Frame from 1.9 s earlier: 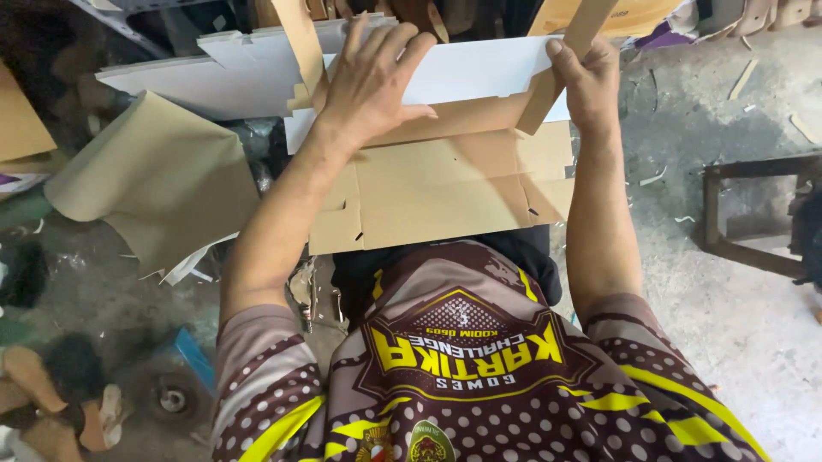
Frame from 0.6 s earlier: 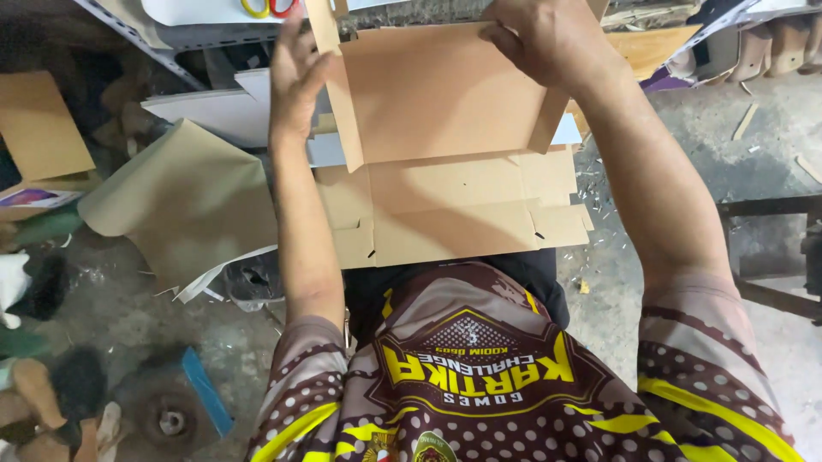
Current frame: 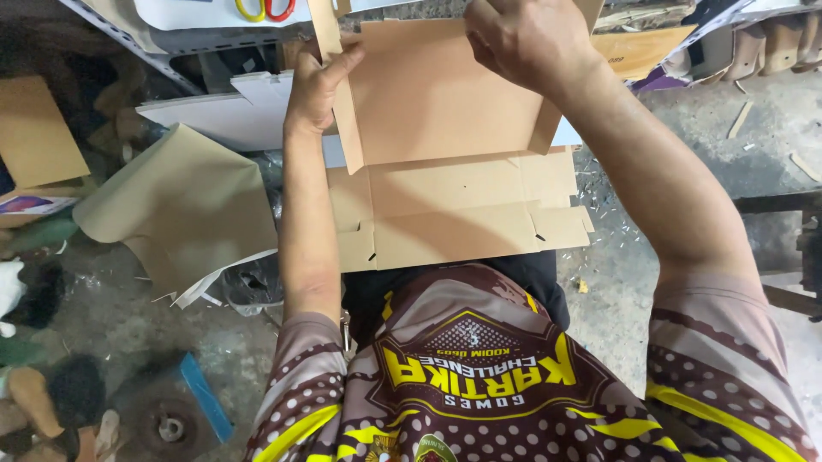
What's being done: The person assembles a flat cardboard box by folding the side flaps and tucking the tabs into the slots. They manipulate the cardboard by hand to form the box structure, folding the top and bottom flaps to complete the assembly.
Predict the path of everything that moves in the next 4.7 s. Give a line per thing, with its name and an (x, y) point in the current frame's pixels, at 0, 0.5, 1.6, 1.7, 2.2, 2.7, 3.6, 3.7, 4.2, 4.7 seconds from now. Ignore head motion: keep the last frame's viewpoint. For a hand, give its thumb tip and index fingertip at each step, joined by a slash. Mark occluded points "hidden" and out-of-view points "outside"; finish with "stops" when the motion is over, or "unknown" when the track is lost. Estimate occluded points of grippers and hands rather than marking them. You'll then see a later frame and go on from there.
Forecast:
brown and white cardboard box blank: (448, 155) (445, 159) (451, 163) (451, 164) (449, 165) (456, 164) (466, 163) (467, 163) (463, 164) (456, 163)
left hand: (362, 49)/(362, 45) (360, 53)/(359, 49) (366, 68)/(368, 63) (359, 74)/(374, 52) (421, 75)/(415, 47) (409, 69)/(405, 79) (417, 69)/(416, 67) (419, 71)/(419, 66) (418, 73)/(420, 65) (469, 66)/(466, 64)
right hand: (487, 24)/(495, 28) (469, 35)/(466, 32) (454, 82)/(463, 55) (454, 75)/(468, 56) (444, 68)/(470, 63) (429, 65)/(456, 68) (558, 48)/(560, 47) (558, 48)/(561, 50) (530, 75)/(542, 56) (491, 51)/(506, 58)

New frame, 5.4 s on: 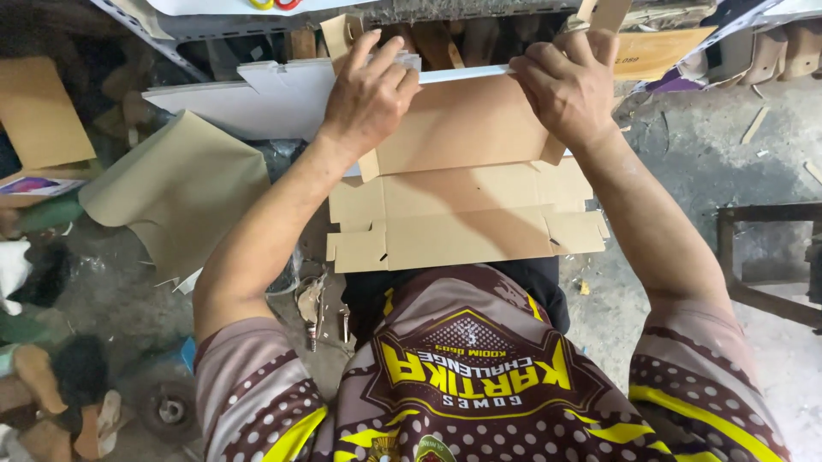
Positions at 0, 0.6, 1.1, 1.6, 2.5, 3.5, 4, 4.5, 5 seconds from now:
brown and white cardboard box blank: (459, 166) (464, 168) (462, 168) (466, 166) (470, 160) (472, 107) (467, 95) (474, 98) (475, 107)
left hand: (412, 69)/(406, 73) (391, 82)/(377, 71) (380, 79)/(367, 84) (374, 87)/(338, 41) (382, 75)/(388, 80) (390, 11)/(380, 11) (386, 17)/(372, 17) (403, 53)/(372, 20) (403, 51)/(382, 37)
right hand: (510, 62)/(516, 63) (527, 60)/(531, 60) (522, 61)/(527, 61) (524, 64)/(532, 59) (536, 53)/(542, 37) (497, 243)/(470, 217) (492, 219)/(468, 196) (482, 229)/(466, 209) (536, 244)/(536, 209)

